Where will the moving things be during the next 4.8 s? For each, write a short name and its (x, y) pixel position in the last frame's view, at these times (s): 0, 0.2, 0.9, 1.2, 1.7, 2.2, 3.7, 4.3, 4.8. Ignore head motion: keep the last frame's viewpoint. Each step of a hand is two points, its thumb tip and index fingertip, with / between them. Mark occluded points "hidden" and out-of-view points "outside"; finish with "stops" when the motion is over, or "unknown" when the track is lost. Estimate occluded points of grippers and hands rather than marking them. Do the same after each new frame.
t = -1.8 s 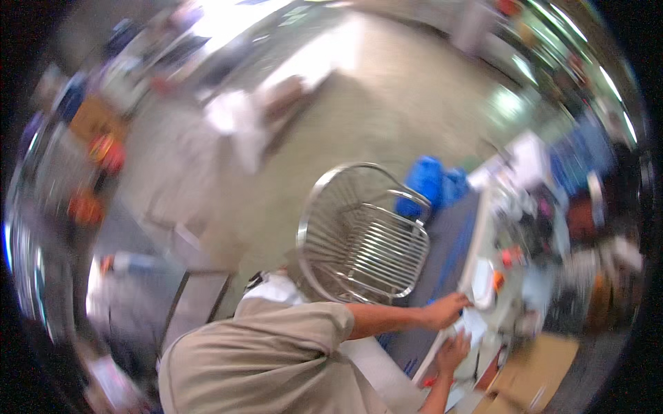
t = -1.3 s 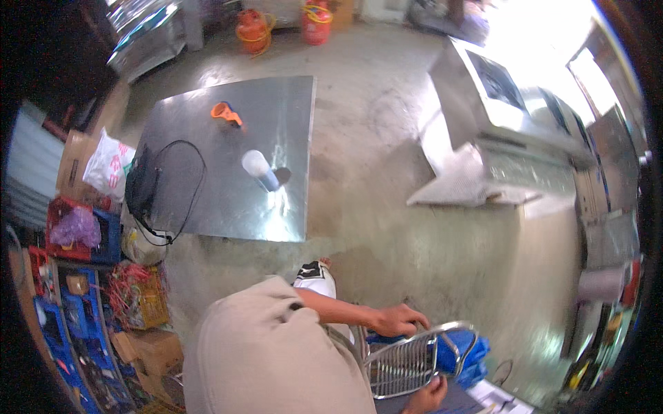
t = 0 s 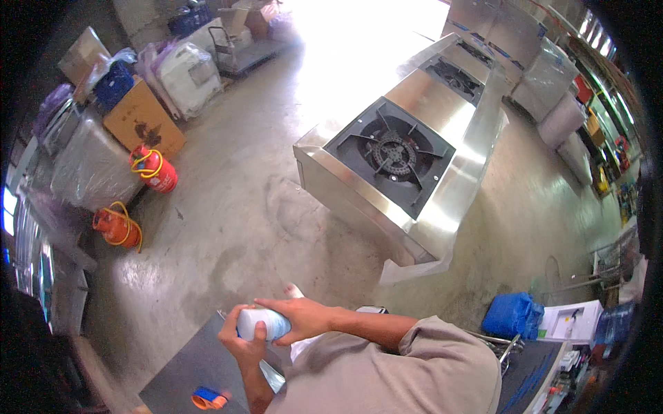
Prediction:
light blue aerosol spray can: (275, 325) (244, 267) (216, 107) (250, 80) (293, 33) (340, 52) (430, 51) (470, 43) (436, 27)
translucent white spray can cap: (250, 324) (213, 247) (210, 86) (212, 45) (277, 23) (321, 40) (383, 37) (417, 37) (427, 38)
blue cleaning cloth: hidden hidden hidden (208, 78) (270, 50) (310, 60) (372, 49) (405, 48) (416, 45)
left hand: (263, 320)/(246, 306) (235, 261)/(227, 249) (215, 111)/(215, 107) (218, 61)/(216, 62) (280, 36)/(282, 40) (327, 51)/(325, 57) (387, 47)/(382, 51) (418, 48)/(413, 51) (428, 47)/(423, 50)
right hand: (281, 341)/(258, 300) (250, 289)/(241, 244) (208, 133)/(224, 111) (246, 104)/(264, 88) (301, 43)/(318, 47) (351, 49)/(368, 55) (443, 49)/(448, 51) (479, 37)/(486, 41) (444, 33)/(448, 34)

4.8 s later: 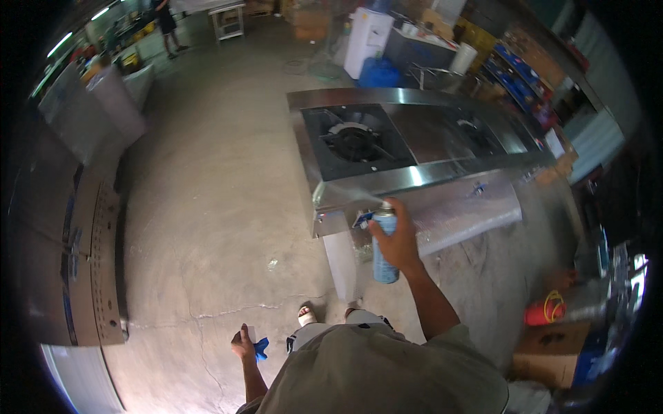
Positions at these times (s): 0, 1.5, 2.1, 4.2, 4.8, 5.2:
light blue aerosol spray can: (385, 245) (511, 214) (546, 192) (396, 286) (365, 280) (260, 237)
translucent white spray can cap: (249, 334) hidden hidden (336, 391) (203, 358) (149, 277)
blue cleaning cloth: (261, 348) (407, 309) (468, 277) (347, 394) (218, 374) (160, 295)
left hand: (243, 325)/(247, 332) (412, 287)/(399, 300) (466, 255)/(459, 267) (333, 384)/(329, 389) (202, 350)/(202, 355) (154, 271)/(152, 273)
right hand: (372, 224)/(388, 200) (494, 213)/(502, 201) (543, 184)/(548, 183) (380, 270)/(390, 249) (372, 259)/(394, 253) (276, 220)/(299, 221)

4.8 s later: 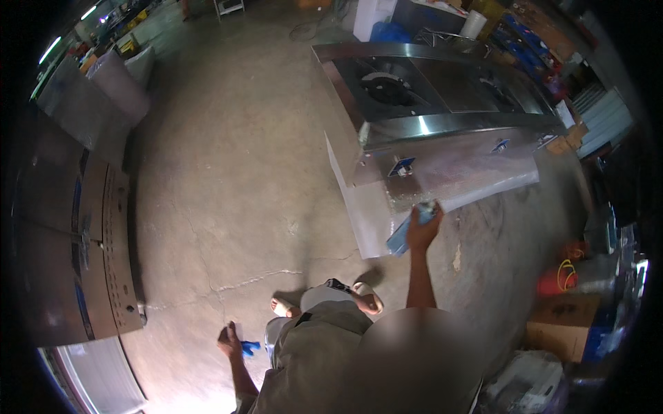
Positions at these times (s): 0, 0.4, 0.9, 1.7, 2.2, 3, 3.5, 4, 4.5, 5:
light blue aerosol spray can: (410, 228) (307, 187) (276, 129) (278, 62) (328, 36) (377, 74) (378, 71) stops
translucent white spray can cap: (234, 331) (171, 249) (163, 167) (270, 37) (334, 28) (383, 71) (384, 73) (377, 48) stops
blue cleaning cloth: (250, 348) (182, 268) (162, 186) (256, 60) (327, 6) (359, 32) (378, 49) (362, 8) (324, 63) (356, 131)
left hand: (232, 323)/(231, 329) (175, 242)/(172, 245) (167, 163)/(166, 170) (270, 41)/(279, 35) (328, 25)/(340, 23) (369, 64)/(387, 68) (386, 50)/(404, 53) (368, 8)/(378, 10) (322, 29)/(340, 34) (339, 32)/(347, 37)
right hand: (415, 207)/(435, 200) (317, 167)/(343, 166) (288, 120)/(307, 121) (271, 64)/(298, 64) (320, 38)/(344, 34) (375, 68)/(387, 86) (373, 65)/(384, 82) (349, 20)/(357, 28) (314, 62)/(322, 61) (348, 128)/(358, 133)

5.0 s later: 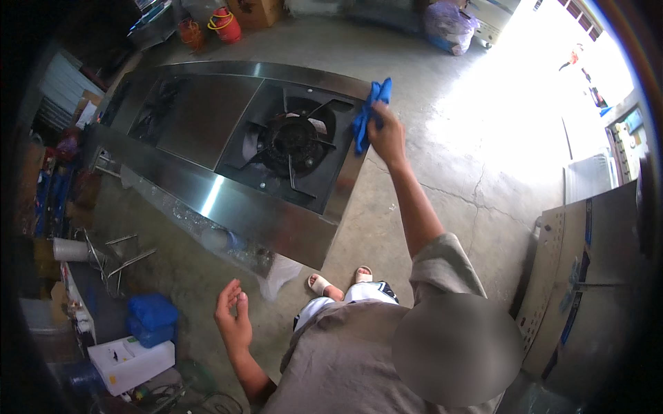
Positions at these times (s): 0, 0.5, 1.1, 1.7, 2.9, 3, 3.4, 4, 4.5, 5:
blue cleaning cloth: (370, 114) (355, 167) (368, 121) (367, 179) (424, 169) (416, 169) (384, 183) (373, 137) (337, 160) (365, 140)
left hand: (241, 294)/(235, 282) (217, 285)/(216, 278) (228, 321)/(229, 318) (354, 275)/(347, 270) (413, 167)/(405, 169) (417, 175)/(409, 176) (419, 207)/(412, 200) (387, 233)/(379, 227) (388, 250)/(383, 246) (393, 252)/(386, 256)
right hand: (370, 125)/(370, 111) (358, 160)/(363, 148) (358, 136)/(366, 126) (378, 178)/(361, 178) (443, 192)/(442, 186) (422, 191)/(415, 186) (380, 184)/(369, 177) (354, 136)/(364, 118) (334, 155)/(337, 138) (351, 153)/(359, 140)

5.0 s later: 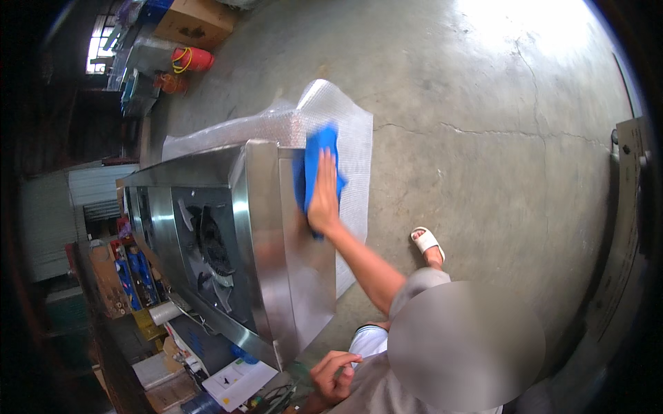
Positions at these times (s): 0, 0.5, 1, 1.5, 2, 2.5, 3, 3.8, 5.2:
blue cleaning cloth: (322, 171) (310, 233) (326, 188) (326, 189) (328, 184) (328, 183) (314, 183) (307, 277) (372, 241)
left hand: (350, 364)/(356, 354) (354, 358)/(361, 350) (356, 345)/(366, 340) (352, 342)/(364, 339) (355, 342)/(367, 339) (362, 343)/(373, 340) (364, 367)/(372, 361) (322, 369)/(328, 363) (230, 304)/(233, 290)
right hand: (307, 204)/(313, 176) (300, 222)/(302, 198) (312, 218)/(321, 189) (313, 216)/(315, 192) (317, 211)/(316, 193) (312, 208)/(314, 181) (297, 216)/(309, 179) (309, 309)/(298, 284) (354, 253)/(349, 242)

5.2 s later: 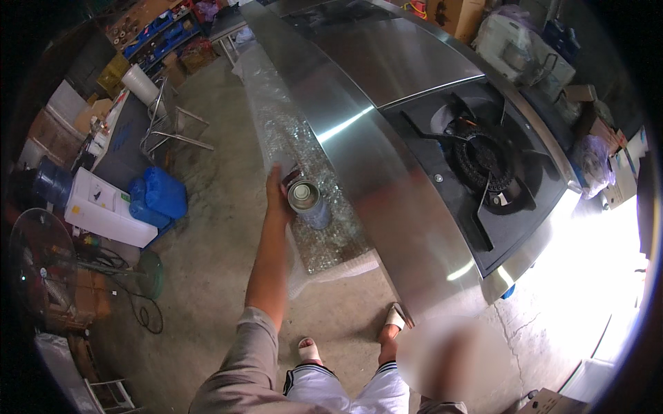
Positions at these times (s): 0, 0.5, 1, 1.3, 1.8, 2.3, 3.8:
light blue aerosol spray can: (309, 205) (309, 205) (295, 207) (376, 371) (514, 300) (518, 284) (532, 294)
blue cleaning cloth: (508, 291) (491, 285) (475, 262) (464, 265) (442, 267) (439, 269) (473, 242)
left hand: (278, 165)/(284, 160) (293, 177)/(271, 155) (307, 201)/(282, 179) (373, 366)/(319, 349) (511, 288)/(517, 265) (517, 267)/(517, 247) (523, 292)/(528, 264)
right hand: (479, 285)/(471, 273) (469, 283)/(462, 270) (458, 270)/(455, 254) (451, 263)/(477, 254) (435, 270)/(458, 256) (430, 273)/(453, 255) (452, 253)/(473, 237)

